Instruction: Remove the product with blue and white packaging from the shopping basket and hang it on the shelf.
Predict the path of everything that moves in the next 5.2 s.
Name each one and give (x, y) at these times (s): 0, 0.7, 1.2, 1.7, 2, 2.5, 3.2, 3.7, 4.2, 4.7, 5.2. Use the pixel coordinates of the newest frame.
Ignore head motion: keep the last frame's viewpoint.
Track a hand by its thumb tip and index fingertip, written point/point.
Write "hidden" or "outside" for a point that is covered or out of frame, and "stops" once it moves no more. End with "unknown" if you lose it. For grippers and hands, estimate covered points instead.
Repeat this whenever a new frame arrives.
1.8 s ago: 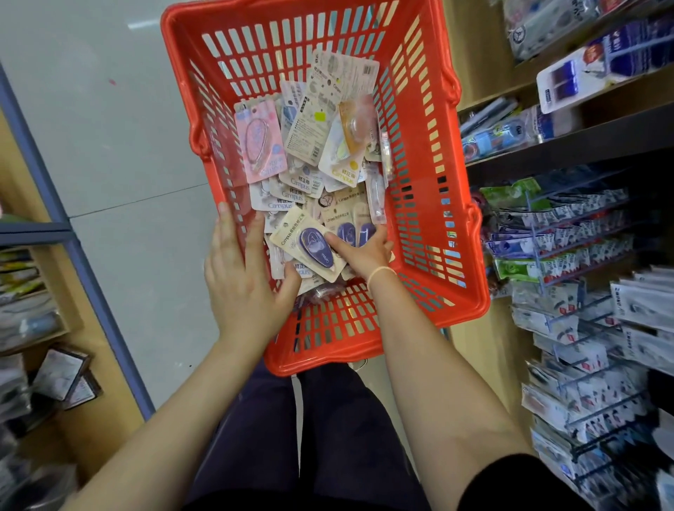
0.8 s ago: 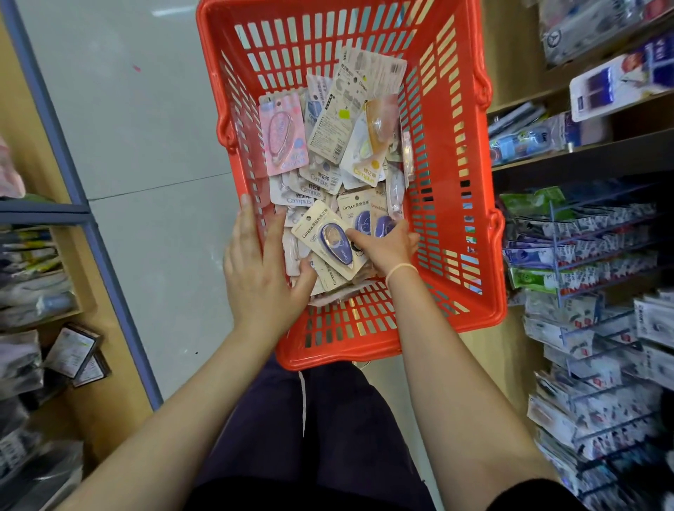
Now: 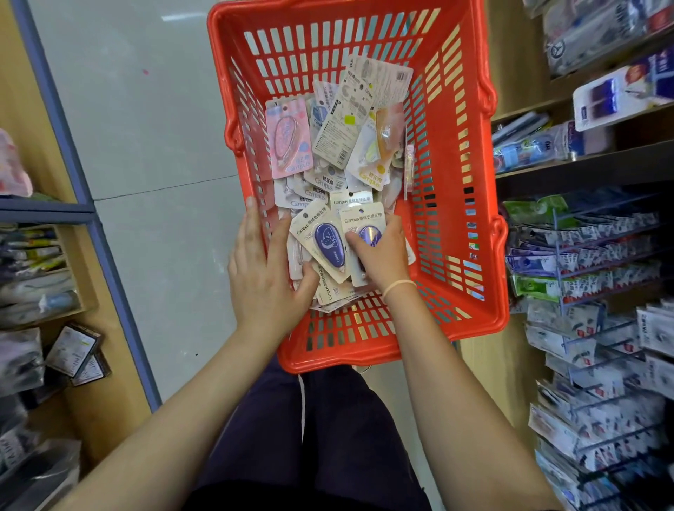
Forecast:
dark blue correction tape pack: (365, 238) (357, 240) (389, 285) hidden hidden hidden hidden hidden hidden hidden hidden
dark blue correction tape pack: (326, 242) (318, 230) (337, 271) outside hidden hidden hidden hidden hidden hidden hidden
left hand: (307, 259)/(283, 217) (305, 259)/(284, 222) (322, 262)/(282, 211) outside unknown
right hand: (349, 235)/(377, 221) (340, 227)/(361, 214) (364, 264)/(377, 241) outside unknown

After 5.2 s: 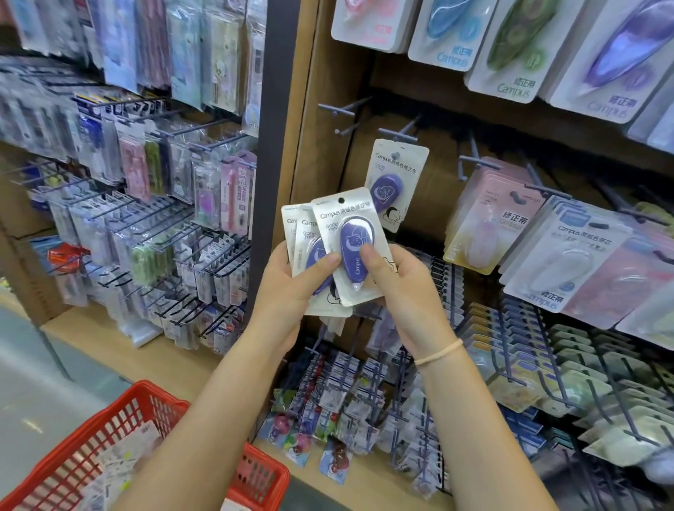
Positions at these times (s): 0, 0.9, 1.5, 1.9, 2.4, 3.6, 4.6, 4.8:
dark blue correction tape pack: (355, 245) (392, 197) (388, 196) hidden hidden hidden hidden hidden
dark blue correction tape pack: (314, 261) (315, 258) (352, 260) (392, 202) (391, 198) hidden hidden hidden
white cartoon correction tape pack: hidden hidden (309, 253) (319, 256) (321, 249) (388, 192) (393, 193) (388, 199)
left hand: (337, 257)/(326, 235) (307, 244)/(311, 235) (324, 244)/(318, 239) (321, 257)/(311, 241) (322, 255)/(313, 240) (373, 205)/(364, 164) (378, 221)/(371, 208) (373, 225)/(366, 208)
right hand: (366, 246)/(354, 247) (389, 200)/(394, 213) (361, 255)/(360, 258) (397, 197)/(404, 200) (392, 213)/(403, 227) (386, 207)/(402, 177) (390, 192)/(389, 190) (384, 202)/(388, 191)

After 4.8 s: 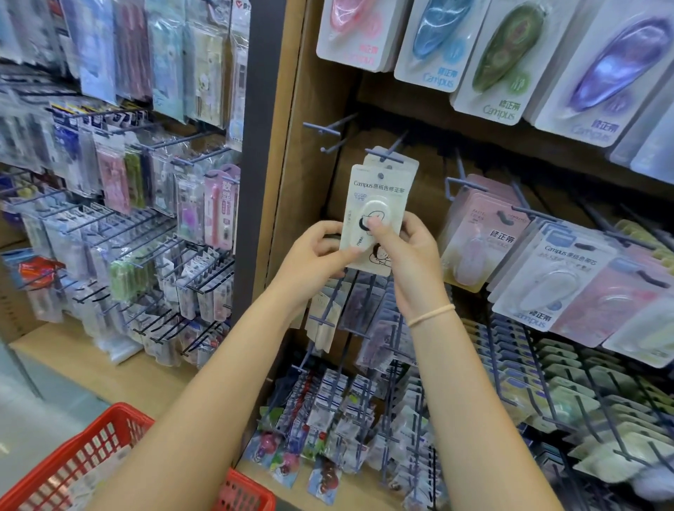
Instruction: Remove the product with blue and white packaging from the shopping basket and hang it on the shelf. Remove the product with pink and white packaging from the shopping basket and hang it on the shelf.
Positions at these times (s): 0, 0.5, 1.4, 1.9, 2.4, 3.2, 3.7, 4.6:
white cartoon correction tape pack: (375, 219) (321, 199) (330, 188) (324, 187) stops
left hand: (360, 244)/(353, 227) (308, 208)/(293, 176) (317, 207)/(307, 168) (227, 328)/(229, 309) outside outside outside outside
right hand: (372, 222)/(375, 210) (319, 195)/(323, 186) (325, 205)/(339, 168) (275, 303)/(280, 289) outside outside outside outside

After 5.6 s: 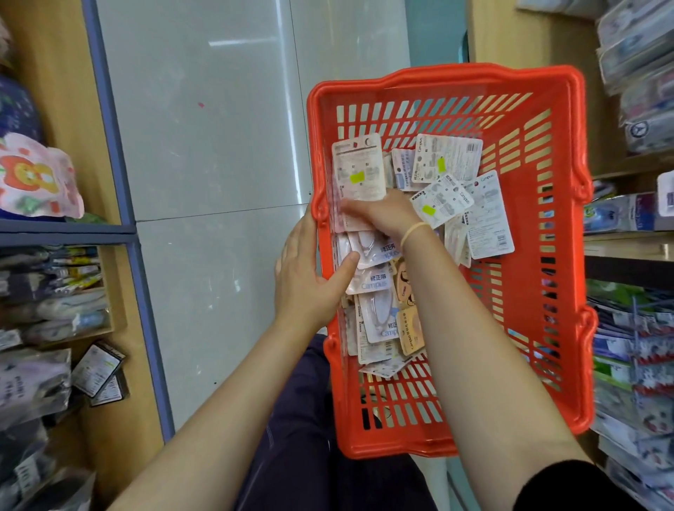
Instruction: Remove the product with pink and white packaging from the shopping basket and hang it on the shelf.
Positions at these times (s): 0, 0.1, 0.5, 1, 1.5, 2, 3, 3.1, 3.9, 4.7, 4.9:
pale pink correction tape on white card: (359, 179) (375, 179) (448, 201) outside hidden hidden hidden hidden hidden hidden hidden
pink correction tape pack: hidden (341, 189) (397, 201) hidden hidden hidden hidden hidden hidden hidden hidden
left hand: (353, 247)/(313, 198) (353, 247)/(312, 199) (374, 264)/(309, 200) outside/(666, 419) unknown
right hand: (341, 201)/(348, 196) (350, 201)/(356, 195) (402, 228)/(407, 211) outside unknown

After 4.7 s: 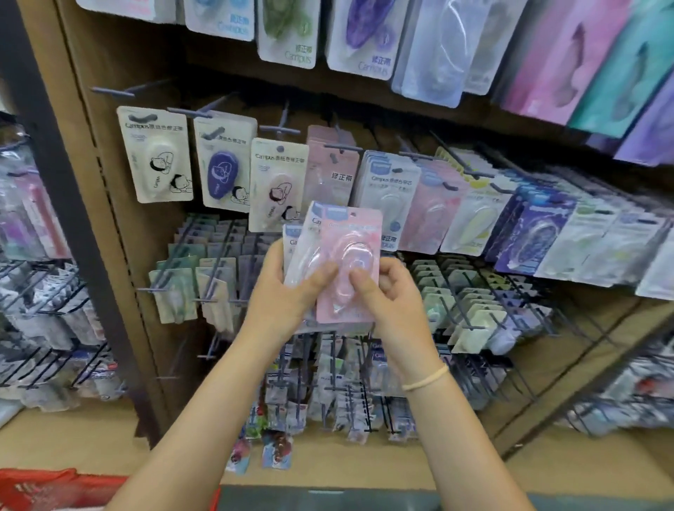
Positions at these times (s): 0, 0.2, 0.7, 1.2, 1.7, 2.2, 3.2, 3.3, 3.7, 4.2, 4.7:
pink correction tape pack: (349, 264) (452, 249) (496, 229) (479, 224) (488, 210) stops
blue and white refill pack: (309, 248) (402, 256) (457, 244) (438, 245) (448, 260) (434, 210) (443, 190) (443, 190) hidden hidden hidden
blue and white refill pack: (292, 253) (337, 256) (361, 246) (350, 248) (352, 265) (334, 266) (364, 259) (381, 250) (396, 218) (394, 215) (387, 201)
left hand: (342, 263)/(311, 239) (376, 260)/(355, 238) (405, 247)/(378, 228) (377, 249)/(370, 229) (394, 277)/(357, 243) (339, 248)/(325, 231) (365, 244)/(360, 241) (374, 234)/(377, 233) (390, 200)/(395, 201) (392, 196)/(390, 194) (377, 212)/(366, 172)
right hand: (347, 271)/(354, 269) (429, 254)/(431, 256) (459, 234)/(464, 234) (449, 225)/(452, 233) (404, 263)/(402, 263) (405, 212)/(412, 208) (390, 259)/(385, 267) (390, 247)/(387, 249) (405, 212)/(399, 217) (406, 204)/(413, 201) (393, 217)/(407, 183)

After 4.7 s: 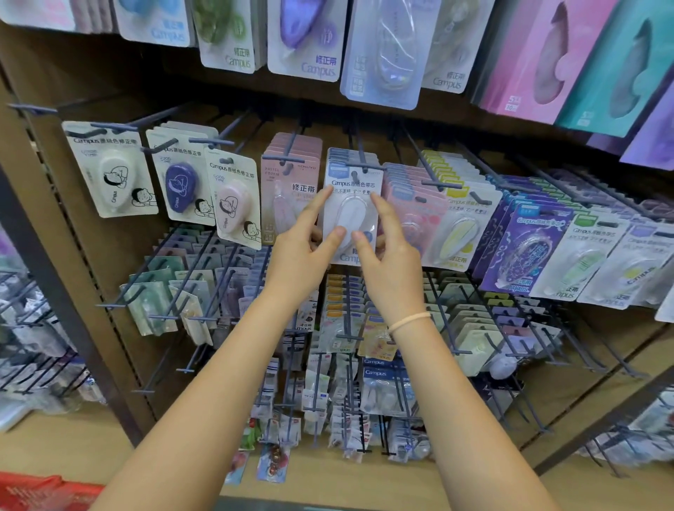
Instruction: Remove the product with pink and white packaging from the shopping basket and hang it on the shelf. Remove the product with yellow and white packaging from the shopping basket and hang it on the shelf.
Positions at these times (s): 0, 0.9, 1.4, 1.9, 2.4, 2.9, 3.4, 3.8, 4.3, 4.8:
left hand: (340, 226)/(327, 182) outside outside outside outside outside outside outside outside outside
right hand: (357, 231)/(373, 193) outside outside outside outside outside outside outside outside outside

